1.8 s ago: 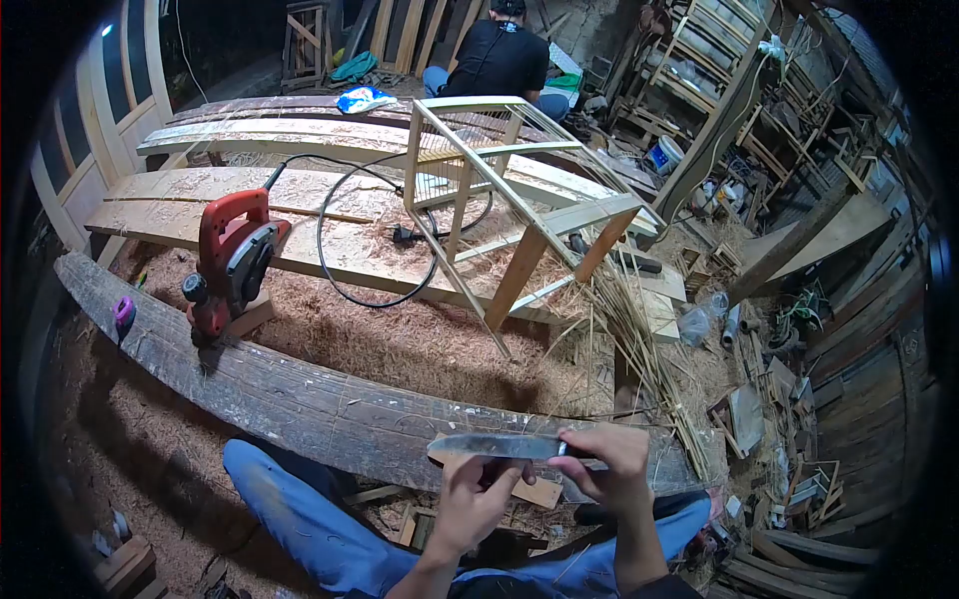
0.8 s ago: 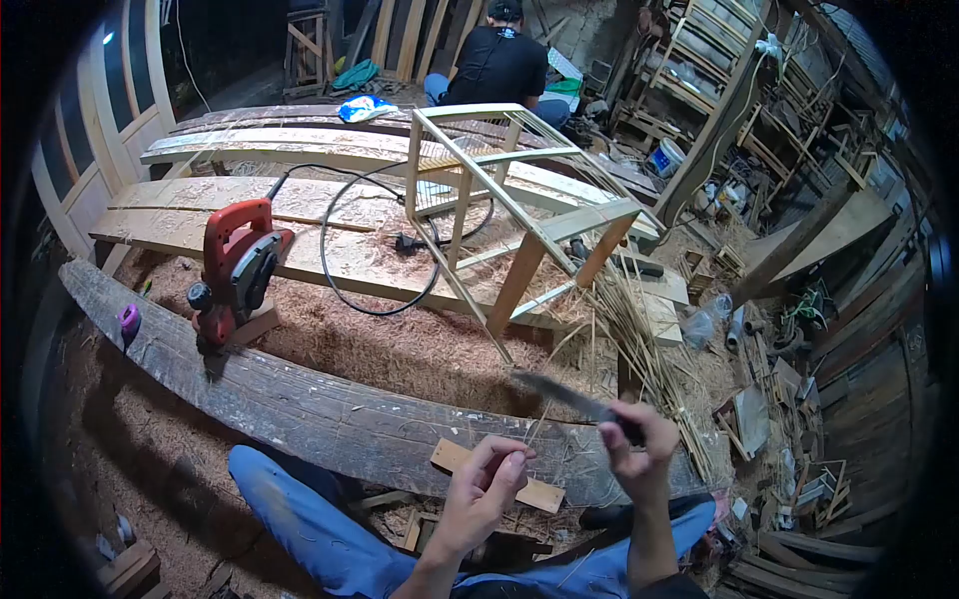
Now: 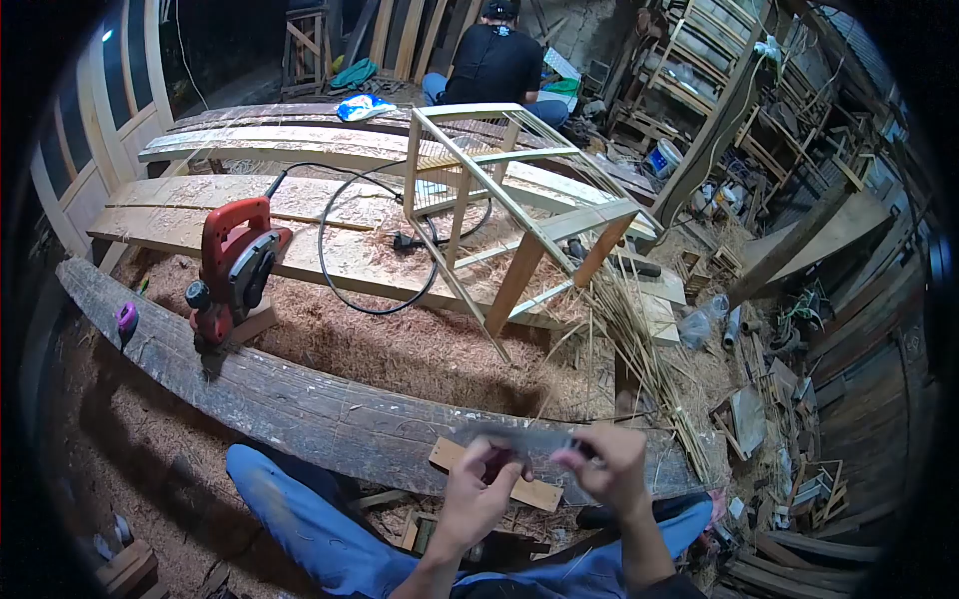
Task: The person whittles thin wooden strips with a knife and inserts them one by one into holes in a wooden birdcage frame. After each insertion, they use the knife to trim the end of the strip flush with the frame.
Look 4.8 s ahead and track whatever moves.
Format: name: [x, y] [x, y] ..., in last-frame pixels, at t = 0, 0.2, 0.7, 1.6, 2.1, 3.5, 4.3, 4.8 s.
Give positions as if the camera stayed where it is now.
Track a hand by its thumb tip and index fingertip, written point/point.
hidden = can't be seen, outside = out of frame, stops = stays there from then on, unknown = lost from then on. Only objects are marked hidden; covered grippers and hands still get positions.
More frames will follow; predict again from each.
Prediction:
knife with black handle: [536, 442] [539, 422] [482, 470] [489, 468] [482, 473] [490, 469] stops
thin wooden strip: [524, 434] [507, 438] [470, 445] stops
left hand: [521, 451]/[521, 448] [500, 449]/[503, 441] [460, 474]/[454, 477] [459, 476]/[452, 479] [460, 483]/[455, 485] [462, 486]/[453, 486] [463, 468]/[458, 473] [464, 470]/[459, 476]
right hand: [554, 446]/[577, 436] [557, 441]/[575, 418] [500, 486]/[504, 468] [512, 480]/[514, 465] [512, 486]/[515, 475] [504, 476]/[518, 472] stops

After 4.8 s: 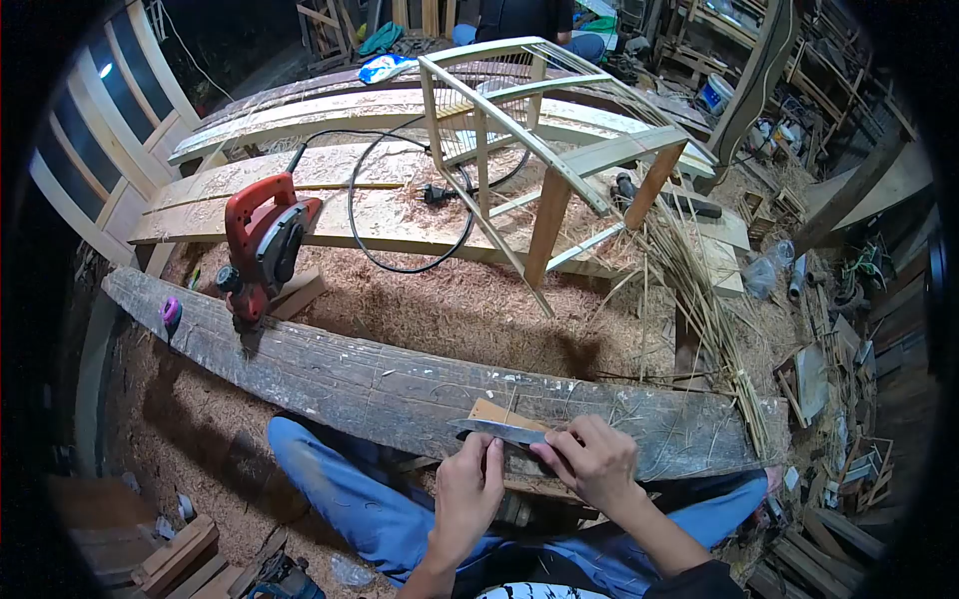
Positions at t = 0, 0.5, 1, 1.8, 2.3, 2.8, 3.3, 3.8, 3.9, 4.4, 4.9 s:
knife with black handle: [521, 436] [520, 436] [527, 421] [525, 436] [513, 441] [543, 443] [636, 411] [686, 381] [667, 392] [678, 373] [696, 355]
thin wooden strip: [505, 416] [502, 424] [486, 448] [498, 439] [484, 450] [523, 453] [589, 428] [634, 393] [637, 386] [635, 391] [625, 386]
left hand: [497, 440]/[493, 445] [494, 452]/[490, 457] [477, 471]/[476, 472] [490, 456]/[491, 451] [476, 461]/[478, 458] [518, 465]/[522, 444] [582, 450]/[582, 427] [629, 410]/[624, 369] [641, 401]/[635, 360] [632, 406]/[635, 368] [619, 415]/[622, 386]
right hand: [538, 446]/[559, 443] [535, 447]/[557, 442] [543, 432]/[562, 432] [531, 447]/[556, 447] [532, 452]/[550, 449] [568, 455]/[590, 441] [649, 431]/[678, 414] [703, 398]/[715, 384] [687, 406]/[703, 392] [686, 390]/[716, 371] [715, 366]/[730, 359]

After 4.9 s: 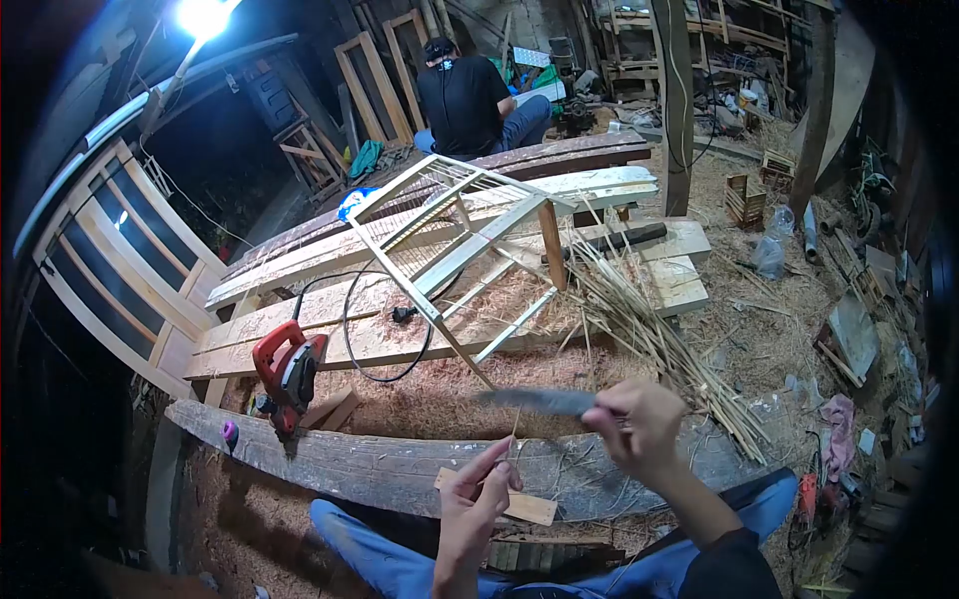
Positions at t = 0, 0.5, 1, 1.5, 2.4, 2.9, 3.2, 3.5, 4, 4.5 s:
knife with black handle: [560, 401] [524, 449] [569, 386] [568, 379] [538, 423] [511, 467] stops
left hand: [508, 463]/[514, 439] [515, 468]/[527, 478] [498, 482]/[506, 449] [504, 477]/[517, 454] [516, 455]/[523, 446] [516, 469]/[517, 445] [510, 466]/[515, 444] [516, 465]/[523, 448] [511, 467]/[520, 457] [507, 470]/[516, 454]
right hand: [585, 406]/[611, 394] [548, 454]/[568, 435] [589, 399]/[610, 387] [581, 403]/[602, 391] [562, 426]/[580, 409] [538, 467]/[549, 448] [541, 465]/[553, 446] [540, 463]/[551, 446] [545, 460]/[554, 444] [539, 465]/[551, 450]

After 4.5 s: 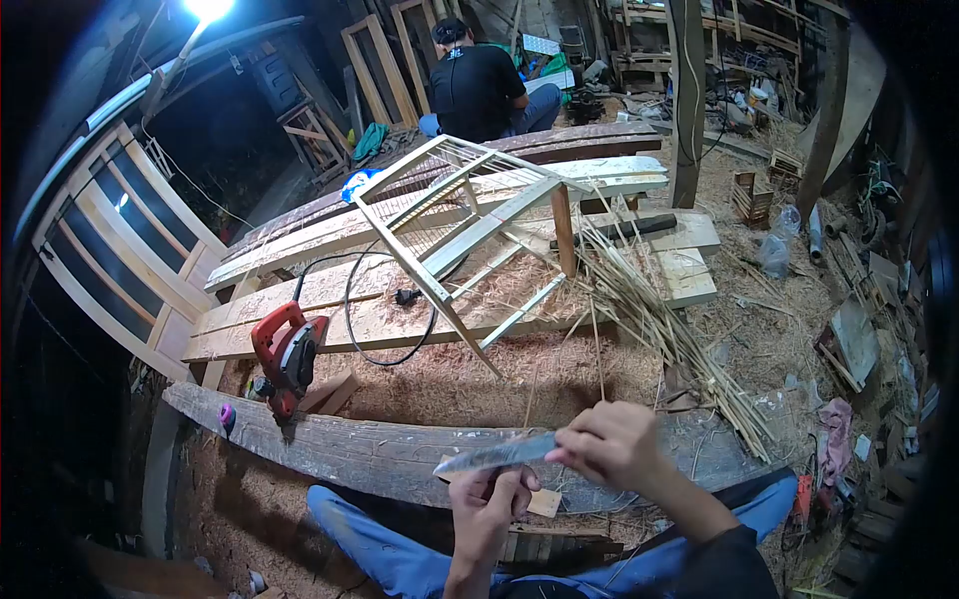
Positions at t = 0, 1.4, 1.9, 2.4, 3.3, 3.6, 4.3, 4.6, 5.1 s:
knife with black handle: [518, 451] [555, 411] [548, 419] [548, 417] [526, 449] [524, 451] [528, 445] [521, 449] [563, 403]
thin wooden strip: [526, 422] [522, 447] [526, 443] [525, 444] [528, 416] [527, 422] [534, 413] [542, 419] [481, 408]
left hand: [515, 460]/[524, 444] [512, 478]/[531, 445] [510, 471]/[528, 436] [513, 468]/[529, 433] [523, 456]/[530, 419] [525, 457]/[533, 423] [525, 461]/[531, 426] [523, 471]/[538, 449] [471, 418]/[480, 400]
right hand: [548, 456]/[562, 440] [578, 421]/[598, 405] [569, 425]/[588, 413] [568, 427]/[591, 412] [552, 452]/[570, 436] [555, 450]/[573, 434] [555, 450]/[570, 433] [555, 448]/[570, 436] [586, 423]/[600, 404]

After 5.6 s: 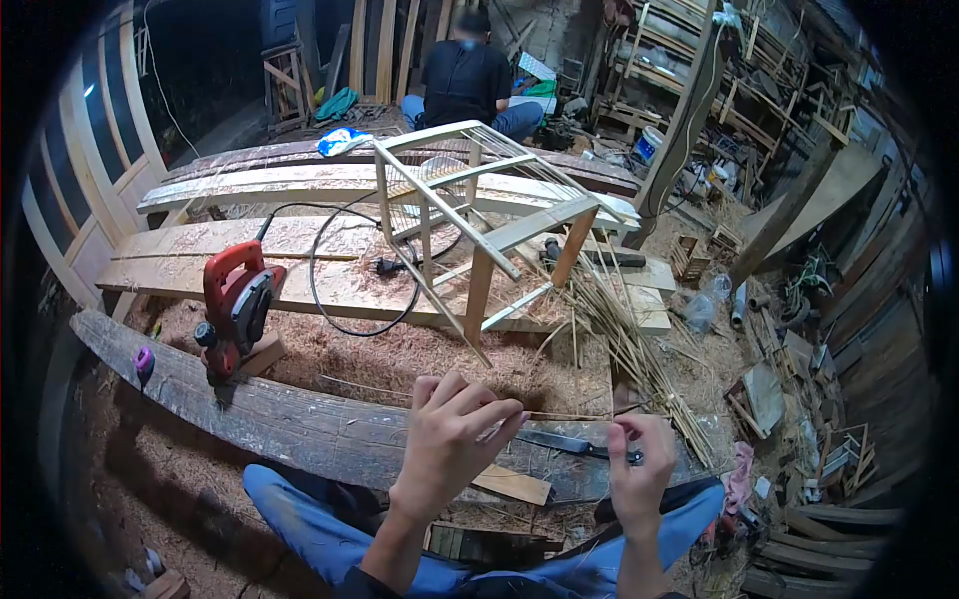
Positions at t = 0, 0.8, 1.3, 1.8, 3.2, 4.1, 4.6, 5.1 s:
thin wooden strip: [487, 409] [562, 422] [559, 281] [598, 308] [578, 329] [596, 326] [564, 308] [555, 324]
wooden birdcage frame: [479, 225] [479, 225] [478, 217] [482, 216] [498, 289] [491, 281] [484, 248] [479, 266]
left hand: [520, 414]/[514, 409] [456, 391]/[448, 335] [480, 238]/[456, 232] [486, 282]/[482, 263] [440, 456]/[442, 422] [408, 397]/[400, 378] [397, 352]/[398, 356] [383, 367]/[380, 361]
right hand: [599, 432]/[607, 428] [646, 393]/[648, 399] [589, 374]/[591, 369] [586, 369]/[586, 365] [551, 384]/[556, 383] [575, 384]/[580, 378] [550, 366]/[554, 358] [535, 390]/[540, 388]

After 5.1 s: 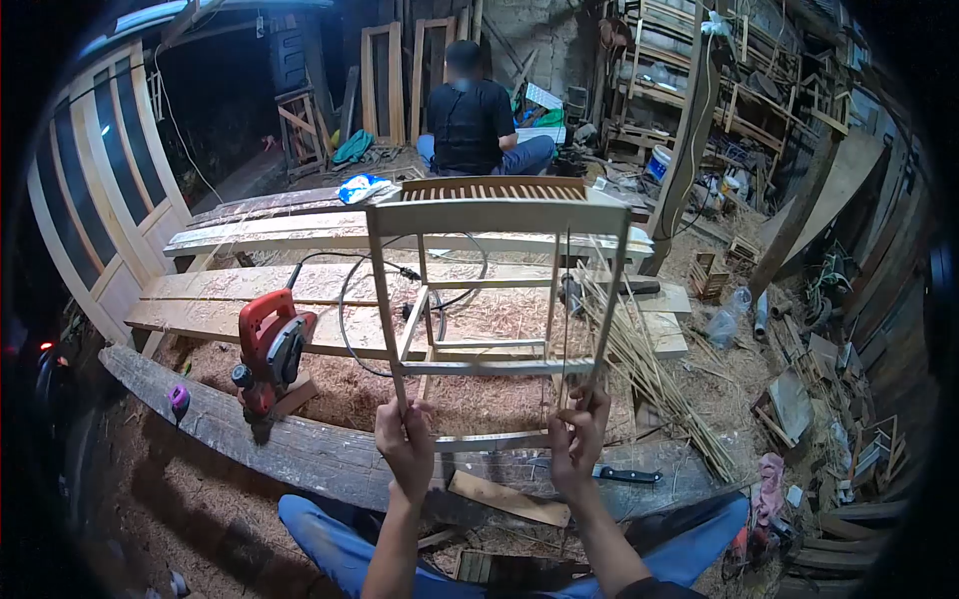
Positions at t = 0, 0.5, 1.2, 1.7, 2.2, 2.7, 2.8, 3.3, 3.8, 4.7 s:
thin wooden strip: [566, 359] [570, 356] [574, 382] [581, 371] [572, 369] [560, 373] [556, 372] [661, 356] [667, 321] [621, 344]
left hand: [412, 405]/[408, 399] [414, 398]/[417, 396] [407, 421]/[406, 404] [501, 403]/[501, 382] [498, 401]/[500, 389] [485, 411]/[490, 396] [491, 414]/[496, 396] [503, 412]/[505, 394] [500, 416]/[504, 398] [495, 417]/[500, 400]
right hand: [550, 421]/[555, 418] [552, 412]/[555, 409] [554, 428]/[560, 425] [570, 413]/[571, 414] [560, 417]/[565, 416] [552, 430]/[558, 425] [553, 429]/[558, 425] [563, 414]/[571, 408] [536, 386]/[544, 376] [524, 386]/[536, 385]

